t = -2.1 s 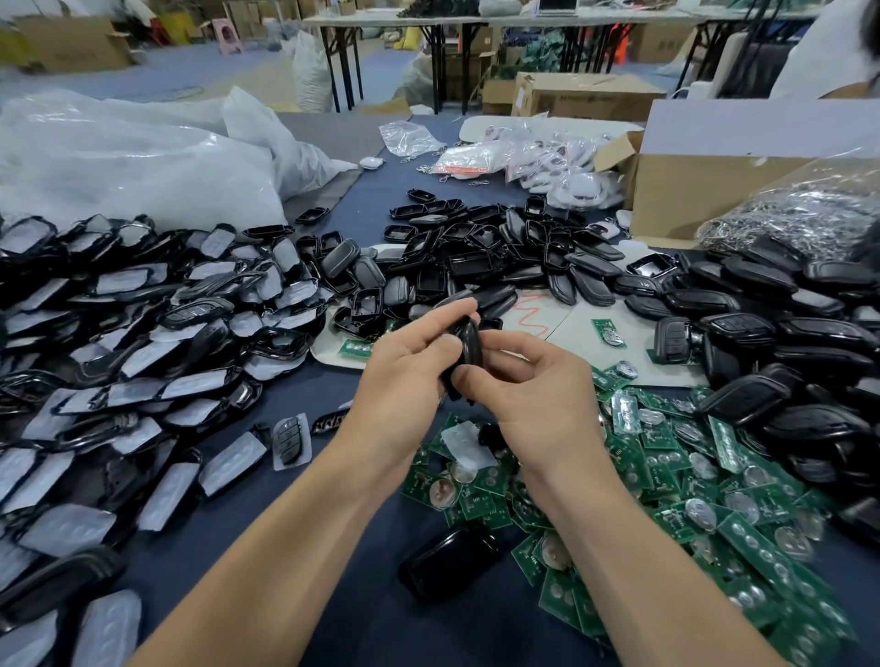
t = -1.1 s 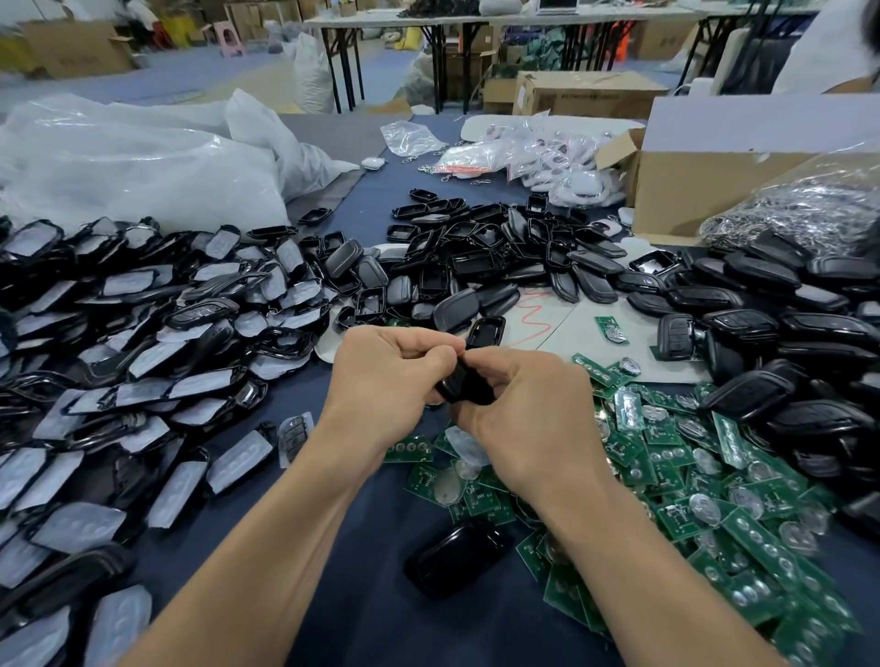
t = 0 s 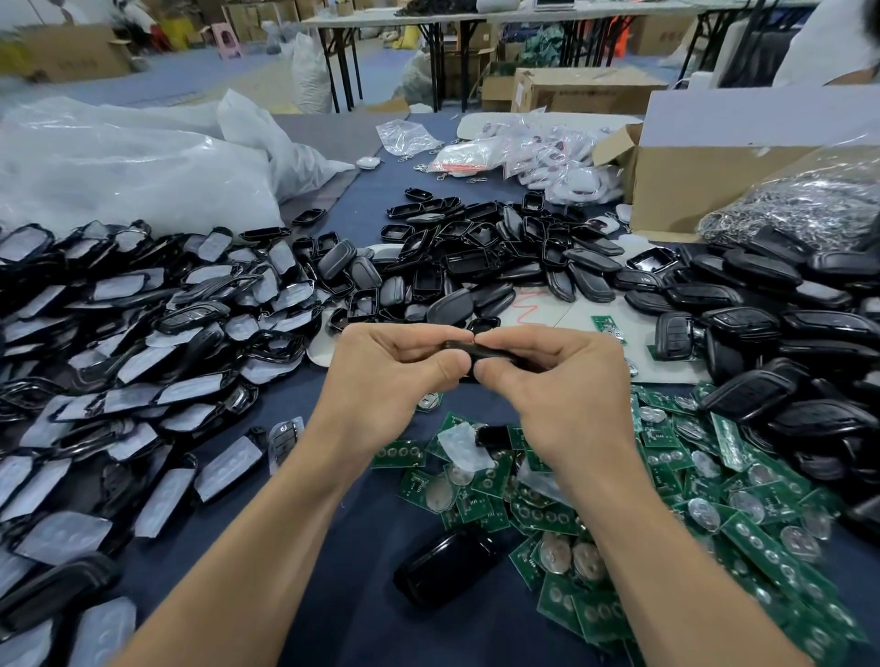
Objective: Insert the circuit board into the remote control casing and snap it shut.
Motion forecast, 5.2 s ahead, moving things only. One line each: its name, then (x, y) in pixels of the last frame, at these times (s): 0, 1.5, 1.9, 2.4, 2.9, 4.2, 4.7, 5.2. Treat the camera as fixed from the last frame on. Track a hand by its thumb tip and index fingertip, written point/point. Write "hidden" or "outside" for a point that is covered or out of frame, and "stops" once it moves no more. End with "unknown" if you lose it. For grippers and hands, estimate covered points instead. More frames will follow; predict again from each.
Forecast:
black remote control: (484, 358) (484, 322) (471, 337) (457, 354) hidden hidden hidden hidden
black remote casing half: (448, 308) (448, 308) (448, 308) (448, 308) (448, 308) (372, 323) (375, 316) (410, 333)
left hand: (462, 357)/(474, 331) (484, 335)/(498, 315) (485, 332)/(498, 316) (391, 290)/(482, 320) (349, 286)/(415, 300) (368, 325)/(362, 305) (372, 322)/(363, 288) (410, 331)/(412, 304)
right hand: (473, 363)/(472, 335) (468, 352)/(473, 337) (454, 374)/(462, 352) (448, 377)/(455, 364) (586, 265)/(565, 247) (431, 402)/(404, 373) (431, 393)/(440, 386) (473, 346)/(477, 346)

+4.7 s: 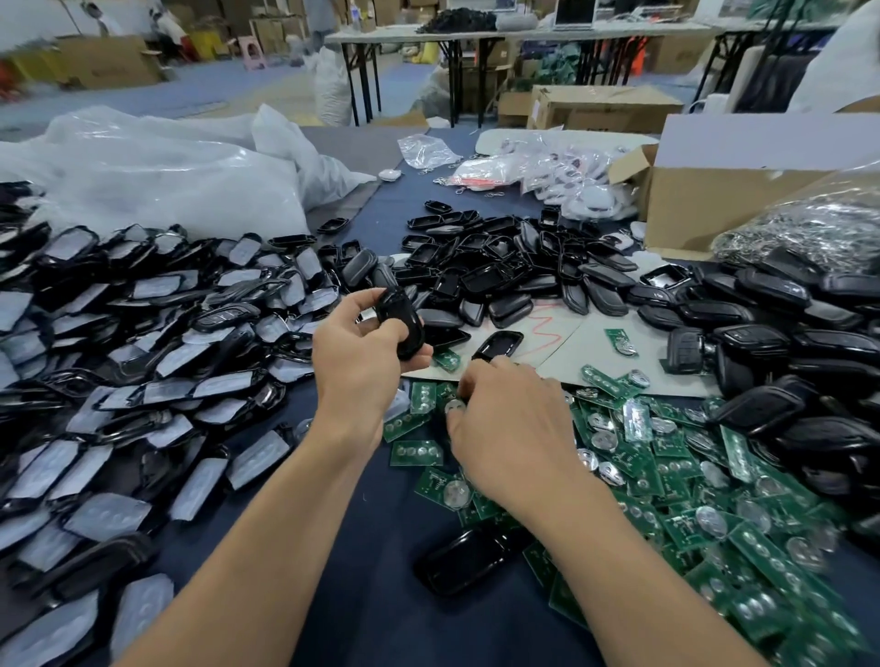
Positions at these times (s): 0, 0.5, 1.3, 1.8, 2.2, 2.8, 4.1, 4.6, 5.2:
black remote casing half: (399, 322) (431, 339) (481, 352) (483, 353) (474, 336) (472, 364) (486, 354) (406, 324) (198, 292)
green circuit board: hidden (490, 333) (517, 340) (513, 345) (504, 342) (480, 375) (487, 354) (408, 324) (192, 291)
left hand: (395, 327)/(389, 295) (431, 337)/(433, 311) (470, 363)/(469, 343) (458, 354)/(476, 336) (490, 348)/(478, 298) (468, 349)/(499, 361) (483, 384)/(500, 356) (403, 333)/(421, 296) (209, 301)/(184, 279)
right hand: (449, 396)/(458, 390) (491, 353)/(495, 353) (524, 336)/(525, 319) (520, 337)/(521, 331) (511, 342)/(515, 346) (485, 363)/(489, 365) (484, 353)/(487, 327) (479, 372)/(464, 319) (342, 331)/(307, 317)

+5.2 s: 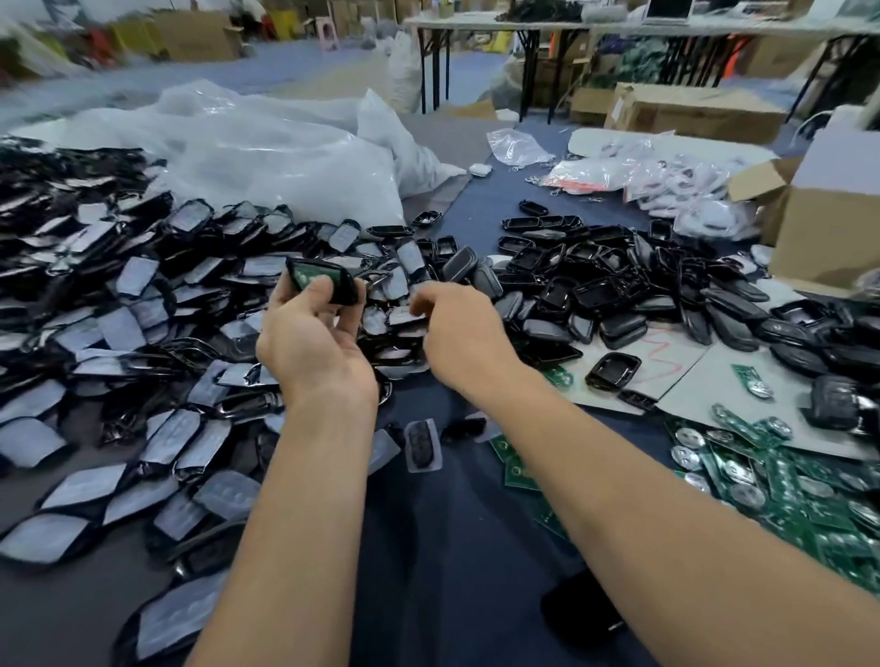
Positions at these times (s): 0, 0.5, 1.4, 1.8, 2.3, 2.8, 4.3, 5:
black remote casing half: (323, 281) (357, 288) (556, 374) (540, 368) (556, 375) (581, 382) (600, 394) (606, 395)
green circuit board: (318, 279) (351, 285) (557, 369) (539, 362) (557, 373) hidden hidden hidden
black remote cover with grey button pad: (399, 369) (457, 382) (595, 414) (593, 407) (614, 373) (604, 381) (613, 395) (615, 391)
left hand: (333, 291)/(312, 266) (364, 296)/(344, 272) (593, 397)/(603, 373) (573, 385)/(574, 358) (555, 381)/(586, 359) (577, 372)/(617, 357) (595, 373)/(614, 369) (570, 364)/(612, 355)
right hand: (448, 333)/(412, 314) (437, 333)/(421, 325) (626, 405)/(618, 425) (585, 443)/(590, 400) (600, 411)/(612, 354) (590, 408)/(612, 366) (584, 429)/(599, 381) (604, 408)/(597, 367)

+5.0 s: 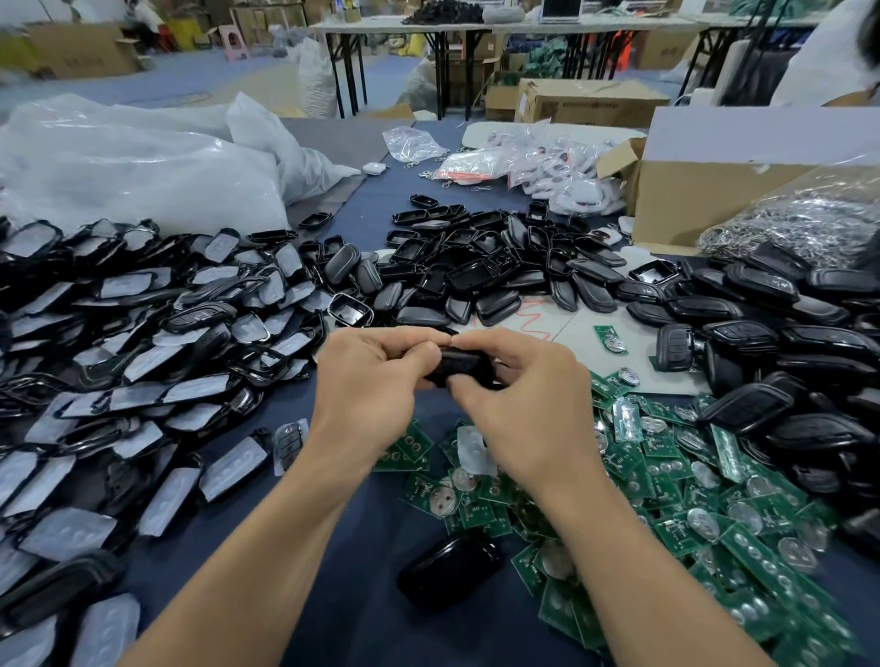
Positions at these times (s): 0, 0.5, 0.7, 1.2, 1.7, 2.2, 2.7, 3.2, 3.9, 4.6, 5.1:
black remote casing half: (459, 369) (454, 366) (460, 366) (462, 341) (441, 357) (467, 355) (476, 357) (472, 352) hidden hidden hidden
black remote cover with grey button pad: (463, 363) (460, 360) (464, 360) (467, 337) (445, 354) (467, 347) (476, 349) (473, 345) hidden hidden hidden
black remote casing half: hidden hidden hidden hidden hidden hidden hidden hidden (421, 337) (476, 349) (432, 345)
left hand: (431, 344)/(456, 329) (444, 348)/(468, 329) (454, 348)/(473, 327) (466, 322)/(485, 325) (429, 312)/(468, 336) (437, 311)/(489, 326) (482, 367)/(498, 321) (485, 357)/(487, 318) (399, 346)/(415, 307) (481, 373)/(488, 309) (416, 340)/(438, 323)
right hand: (458, 381)/(444, 343) (464, 372)/(448, 352) (466, 369)/(454, 327) (463, 361)/(447, 344) (443, 376)/(433, 357) (451, 379)/(445, 359) (464, 382)/(452, 358) (476, 365)/(452, 336) (544, 348)/(530, 323) (501, 326)/(474, 341) (446, 463)/(458, 437)

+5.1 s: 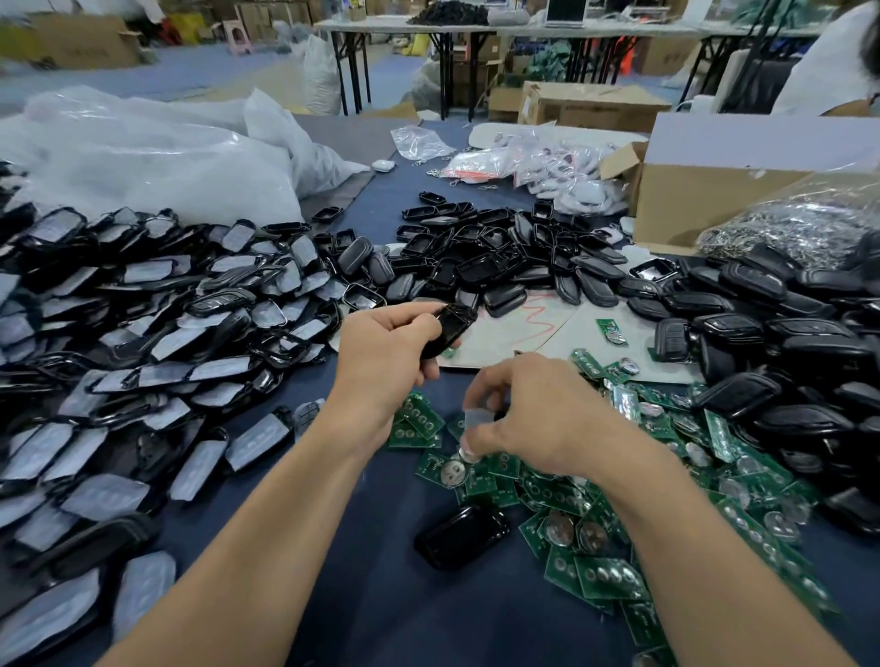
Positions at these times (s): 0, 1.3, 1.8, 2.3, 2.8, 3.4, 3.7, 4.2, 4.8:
black remote casing half: (445, 330) (472, 348) (478, 361) (470, 318) (463, 357) (483, 348) stops
green circuit board: hidden (501, 328) (502, 338) (507, 320) (508, 329) (493, 348) (496, 341) (491, 351) (479, 349)
left hand: (430, 325)/(452, 308) (466, 348)/(474, 323) (463, 360)/(491, 328) (479, 348)/(489, 314) (465, 351)/(458, 343) (457, 328)/(497, 328) (455, 333)/(493, 325) (462, 339)/(497, 327) (470, 358)/(489, 326)
right hand: (457, 440)/(468, 416) (509, 334)/(526, 334) (514, 338)/(527, 335) (514, 328)/(528, 328) (516, 328)/(530, 324) (503, 336)/(507, 328) (507, 337)/(515, 336) (502, 338)/(513, 347) (487, 338)/(526, 329)

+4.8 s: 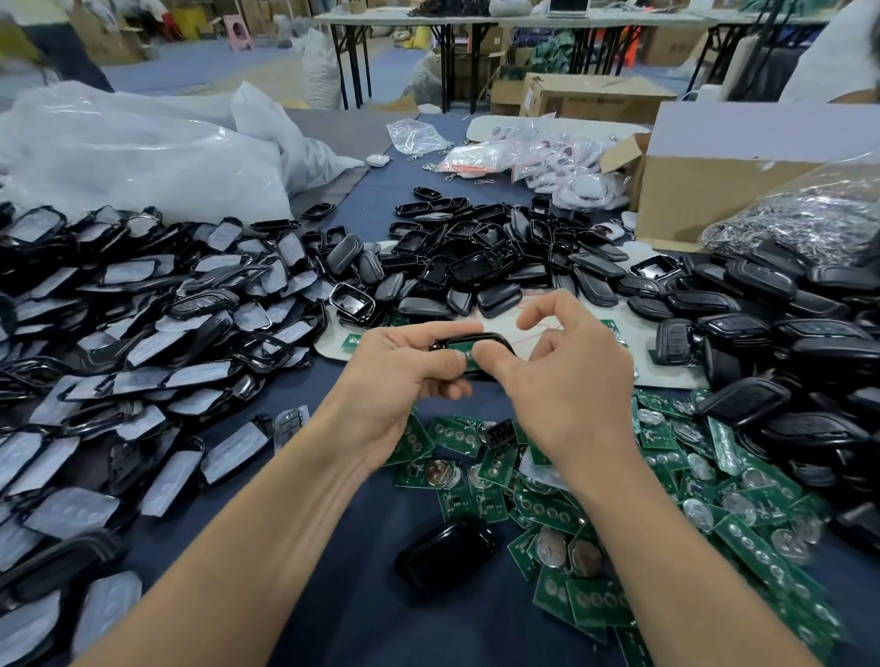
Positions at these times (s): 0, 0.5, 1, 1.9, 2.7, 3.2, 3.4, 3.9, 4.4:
black remote casing half: (473, 353) (458, 366) (193, 285) (393, 308) (452, 354) (449, 361) (441, 364) (433, 354) (435, 360)
green circuit board: (469, 355) (461, 368) (191, 284) (395, 307) (454, 352) (448, 350) (440, 352) (434, 350) (434, 357)
black remote cover with grey button pad: hidden hidden hidden (479, 351) (494, 358) (488, 370) (483, 369) (480, 356) (485, 349)
left hand: (459, 364)/(480, 330) (452, 366)/(483, 329) (197, 292)/(176, 278) (402, 318)/(396, 306) (466, 357)/(486, 345) (476, 349)/(481, 353) (480, 344)/(478, 342) (475, 331)/(482, 319) (433, 319)/(464, 320)
right hand: (477, 343)/(518, 333) (473, 359)/(473, 355) (332, 336)/(300, 322) (462, 362)/(471, 358) (477, 369)/(485, 363) (475, 382)/(479, 367) (470, 379)/(472, 367) (491, 367)/(461, 347) (488, 361)/(461, 342)

